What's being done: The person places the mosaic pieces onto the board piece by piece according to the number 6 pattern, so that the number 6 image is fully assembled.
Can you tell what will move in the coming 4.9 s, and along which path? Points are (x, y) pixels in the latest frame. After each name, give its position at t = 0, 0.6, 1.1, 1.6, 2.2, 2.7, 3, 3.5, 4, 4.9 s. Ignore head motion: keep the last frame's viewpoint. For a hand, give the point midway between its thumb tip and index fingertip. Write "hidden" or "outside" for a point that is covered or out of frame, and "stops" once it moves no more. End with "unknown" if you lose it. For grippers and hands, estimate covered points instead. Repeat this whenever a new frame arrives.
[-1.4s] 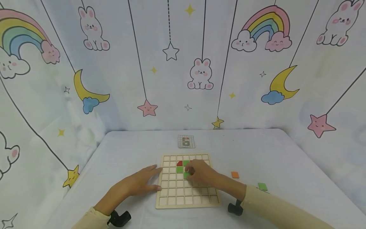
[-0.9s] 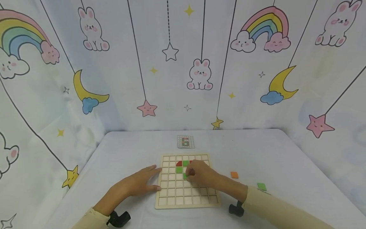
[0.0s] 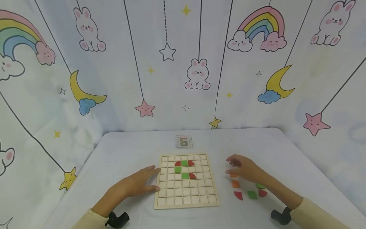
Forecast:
orange square tile: (233, 176) (233, 174) (233, 173) (228, 172) (209, 168) (187, 169) (180, 172) (178, 176) stops
right hand: (227, 168) (234, 175) (234, 175) (229, 173) (209, 170) (187, 171) (179, 175) (179, 178) (179, 179) (232, 170)

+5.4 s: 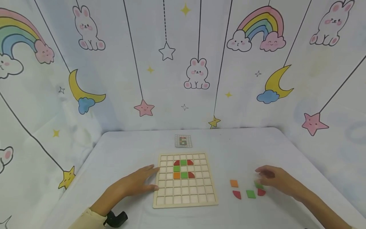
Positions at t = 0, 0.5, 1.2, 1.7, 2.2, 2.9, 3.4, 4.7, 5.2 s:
green square tile: (259, 185) (258, 184) (258, 183) (258, 183) (258, 183) (247, 175) (219, 171) (192, 182) (192, 182)
right hand: (259, 177) (260, 184) (258, 183) (258, 183) (260, 184) (248, 176) (220, 174) (193, 184) (197, 184)

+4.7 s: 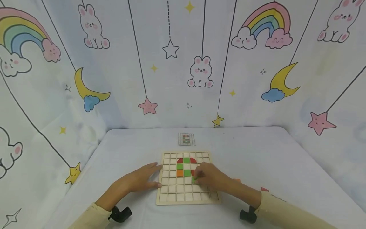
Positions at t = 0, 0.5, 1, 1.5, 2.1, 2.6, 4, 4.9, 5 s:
orange square tile: (237, 180) (237, 180) (237, 180) (237, 180) (237, 182) (236, 180) (184, 174) (179, 180) (179, 180)
right hand: (196, 182) (199, 182) (223, 173) (237, 180) (239, 183) (238, 181) (185, 177) (180, 183) (180, 183)

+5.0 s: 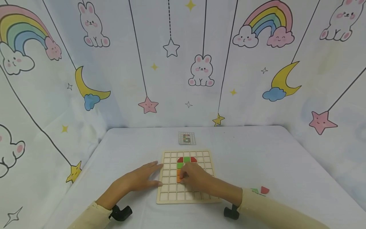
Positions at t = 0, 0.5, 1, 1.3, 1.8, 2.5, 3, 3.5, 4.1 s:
red quarter-circle tile: (265, 190) (265, 190) (265, 190) (265, 190) (265, 190) (265, 188) (261, 184) (237, 178) (203, 183)
right hand: (180, 182) (187, 181) (224, 175) (247, 176) (264, 187) (265, 190) (261, 186) (238, 181) (202, 187)

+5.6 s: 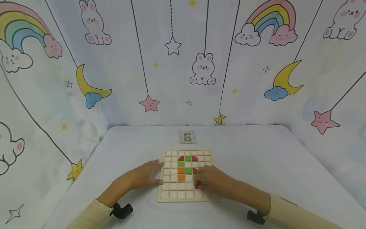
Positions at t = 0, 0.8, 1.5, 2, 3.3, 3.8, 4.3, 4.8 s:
green square tile: (255, 191) (255, 191) (255, 191) (255, 191) (250, 186) (228, 175) (200, 178) (191, 182)
right hand: (198, 189) (200, 186) (244, 179) (255, 191) (250, 187) (227, 177) (199, 182) (190, 185)

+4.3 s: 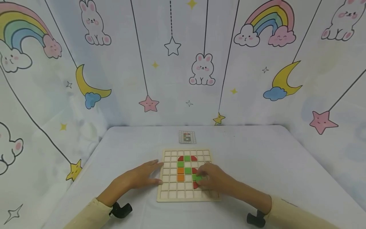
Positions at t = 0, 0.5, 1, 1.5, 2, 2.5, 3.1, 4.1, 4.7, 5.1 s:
green square tile: (200, 178) (191, 182) (188, 185) (188, 185) (189, 185) (189, 185) (189, 185) (189, 185) (189, 185) hidden
red quarter-circle tile: (241, 191) (241, 191) (241, 191) (241, 191) (241, 191) (241, 191) (240, 191) (227, 183) (197, 181) (185, 181)
right hand: (198, 182) (189, 185) (188, 187) (189, 188) (201, 183) (231, 183) (242, 194) (227, 186) (197, 186) (186, 185)

